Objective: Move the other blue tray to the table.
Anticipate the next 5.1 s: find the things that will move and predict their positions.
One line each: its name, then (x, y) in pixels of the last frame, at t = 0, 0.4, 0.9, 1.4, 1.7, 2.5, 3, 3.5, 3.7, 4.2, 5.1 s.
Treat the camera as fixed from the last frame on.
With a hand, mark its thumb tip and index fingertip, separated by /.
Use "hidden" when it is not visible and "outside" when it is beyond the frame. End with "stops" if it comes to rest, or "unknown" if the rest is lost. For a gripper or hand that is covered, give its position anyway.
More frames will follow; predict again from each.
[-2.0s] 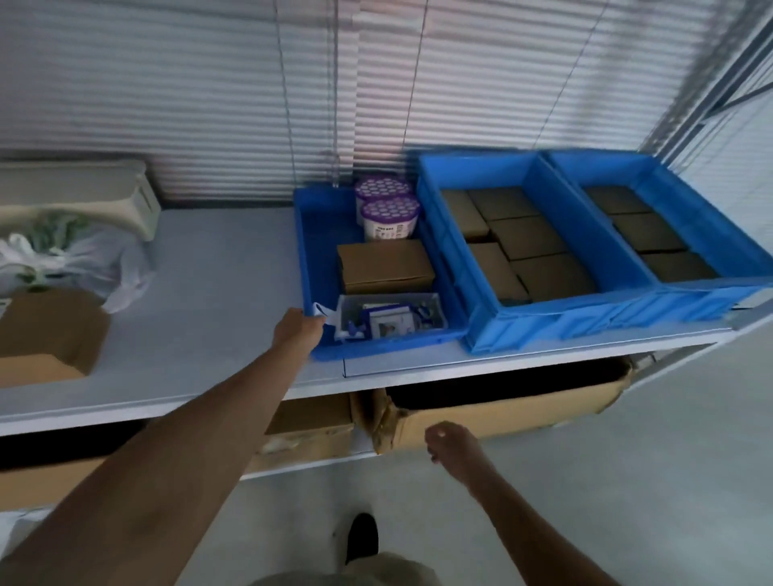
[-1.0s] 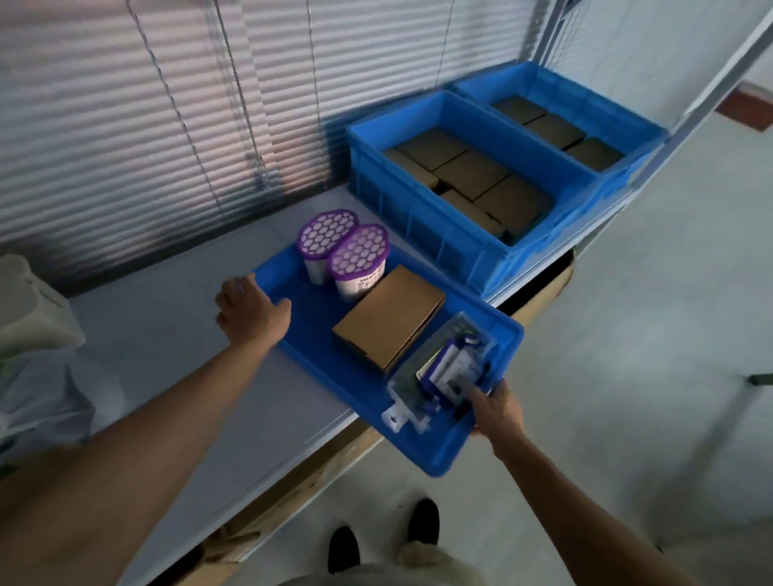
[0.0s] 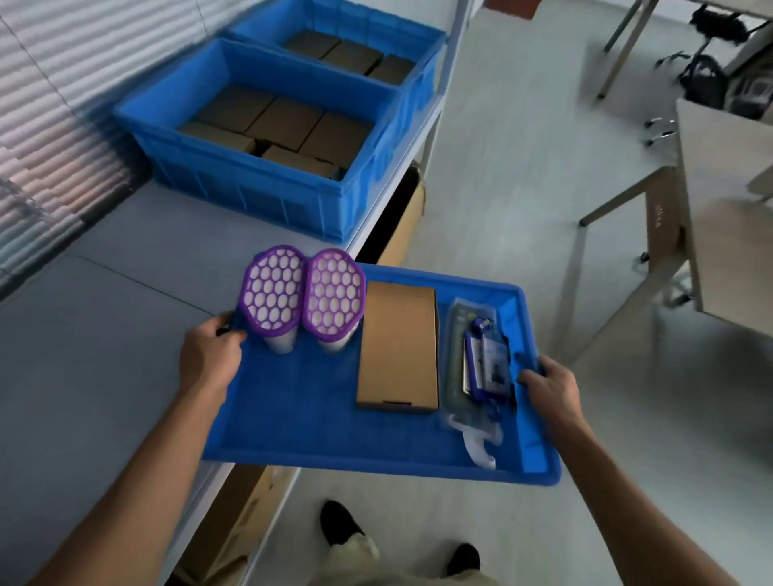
shallow blue tray with assorted items: (380, 372) (689, 478) outside outside outside outside outside outside outside outside outside
left hand: (243, 330)/(241, 310) (484, 358)/(480, 338) outside outside outside outside outside outside outside outside outside
right hand: (522, 380)/(516, 373) outside outside outside outside outside outside outside outside outside outside

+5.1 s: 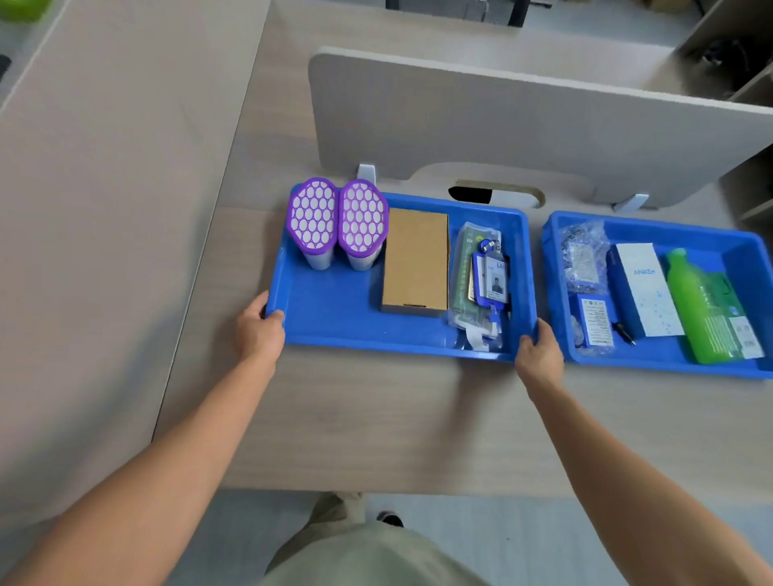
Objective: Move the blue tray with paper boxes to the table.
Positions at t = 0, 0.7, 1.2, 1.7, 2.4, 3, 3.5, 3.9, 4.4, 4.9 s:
shallow blue tray with assorted items: (405, 273) (405, 354) hidden hidden hidden hidden hidden hidden hidden hidden
left hand: (277, 316)/(276, 293) outside outside outside outside unknown
right hand: (529, 338)/(540, 322) (355, 574)/(347, 571) outside outside outside outside unknown

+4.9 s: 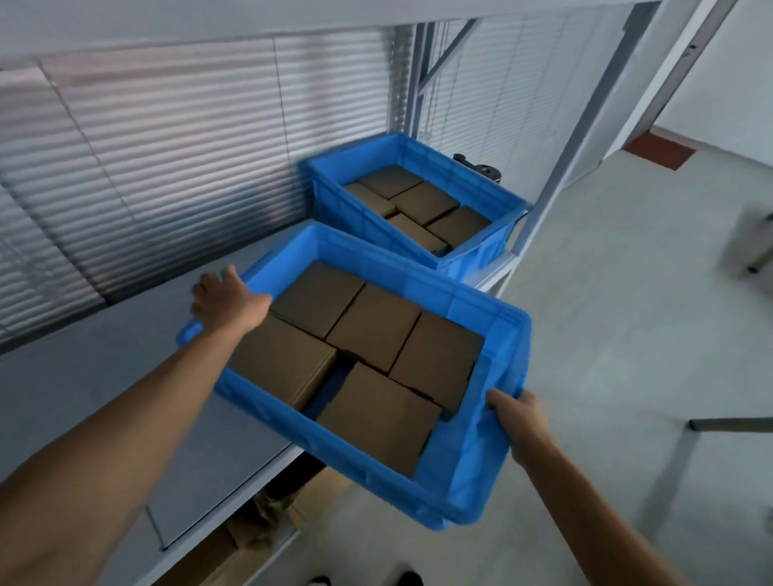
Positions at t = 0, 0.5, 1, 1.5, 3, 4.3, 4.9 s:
deep blue tray with paper boxes: (362, 362) (397, 397) (516, 544) outside outside outside outside
left hand: (266, 298)/(228, 273) (284, 313)/(271, 303) (445, 399)/(430, 393) outside outside outside outside
right hand: (487, 402)/(486, 399) (521, 445)/(524, 450) outside unknown

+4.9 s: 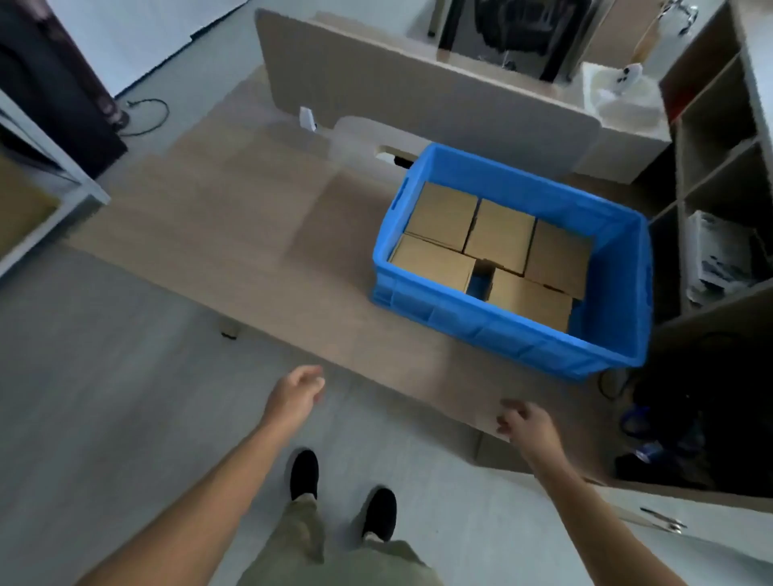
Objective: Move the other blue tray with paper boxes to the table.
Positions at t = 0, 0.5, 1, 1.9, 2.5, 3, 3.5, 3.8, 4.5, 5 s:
deep blue tray with paper boxes: outside outside outside outside outside outside outside outside outside (46, 164)
left hand: (321, 385)/(324, 379) outside outside outside outside outside outside outside outside outside
right hand: (506, 412)/(501, 406) (180, 414)/(180, 417) (104, 366)/(103, 371) outside outside outside outside outside outside (75, 187)/(86, 187)

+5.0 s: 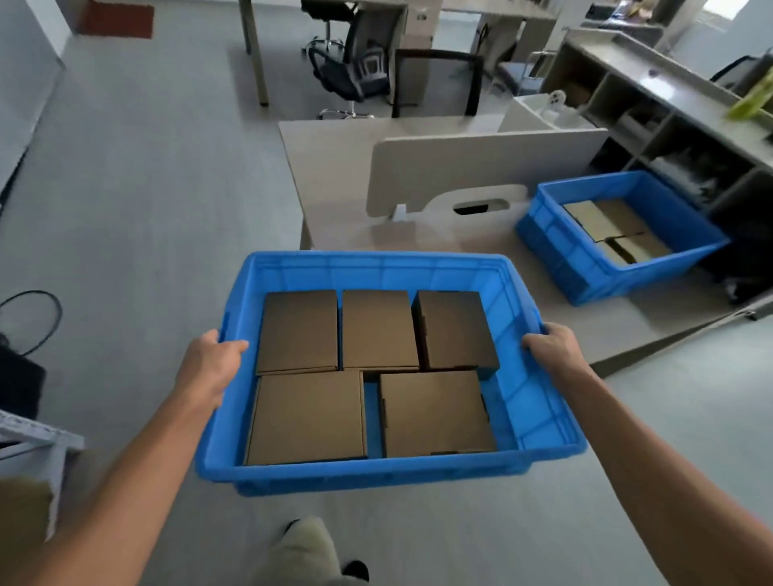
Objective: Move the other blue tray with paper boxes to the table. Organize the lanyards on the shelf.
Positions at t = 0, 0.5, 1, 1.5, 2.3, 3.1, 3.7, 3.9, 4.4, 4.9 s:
deep blue tray with paper boxes: (386, 372) (468, 275) (487, 245) (504, 237) (511, 241) (492, 308) hidden hidden hidden hidden
left hand: (244, 343)/(242, 341) (356, 271)/(353, 272) (387, 260)/(378, 263) (406, 309)/(383, 278) (417, 295)/(391, 280) outside outside outside unknown
right hand: (525, 346)/(518, 343) (560, 268)/(561, 263) (544, 236)/(545, 224) (580, 273)/(577, 245) (578, 265)/(583, 252) (490, 535)/(474, 533) outside outside unknown

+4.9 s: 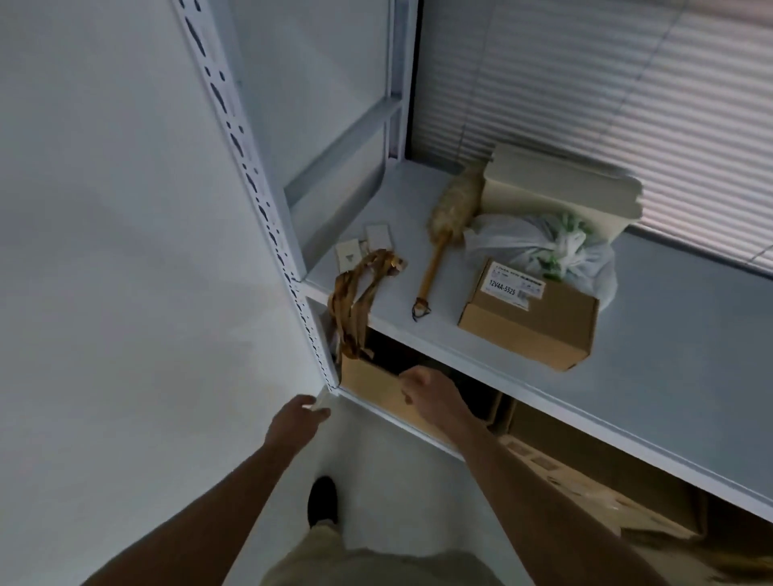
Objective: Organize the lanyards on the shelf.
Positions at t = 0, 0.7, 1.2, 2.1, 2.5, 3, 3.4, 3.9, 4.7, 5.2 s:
bunch of brown lanyards with badge holders: (359, 284) (354, 284) (345, 271) (391, 265) (404, 244) (411, 264) (395, 274) (379, 271) (405, 256) (405, 245)
left hand: (331, 413)/(317, 406) (363, 317)/(356, 319) (347, 287)/(339, 294) (372, 277)/(385, 267) (372, 279)/(409, 268) (396, 255)/(404, 271) (378, 243)/(376, 239) (377, 218)/(392, 219) (376, 211)/(381, 215) (411, 199)/(411, 205)
right hand: (402, 379)/(399, 384) (399, 344)/(400, 359) (336, 259)/(338, 268) (388, 216)/(397, 211) (419, 183)/(436, 197) (433, 227)/(441, 240) (400, 270)/(406, 279) (358, 267)/(355, 275) (396, 279)/(398, 281) (382, 265)/(398, 238)

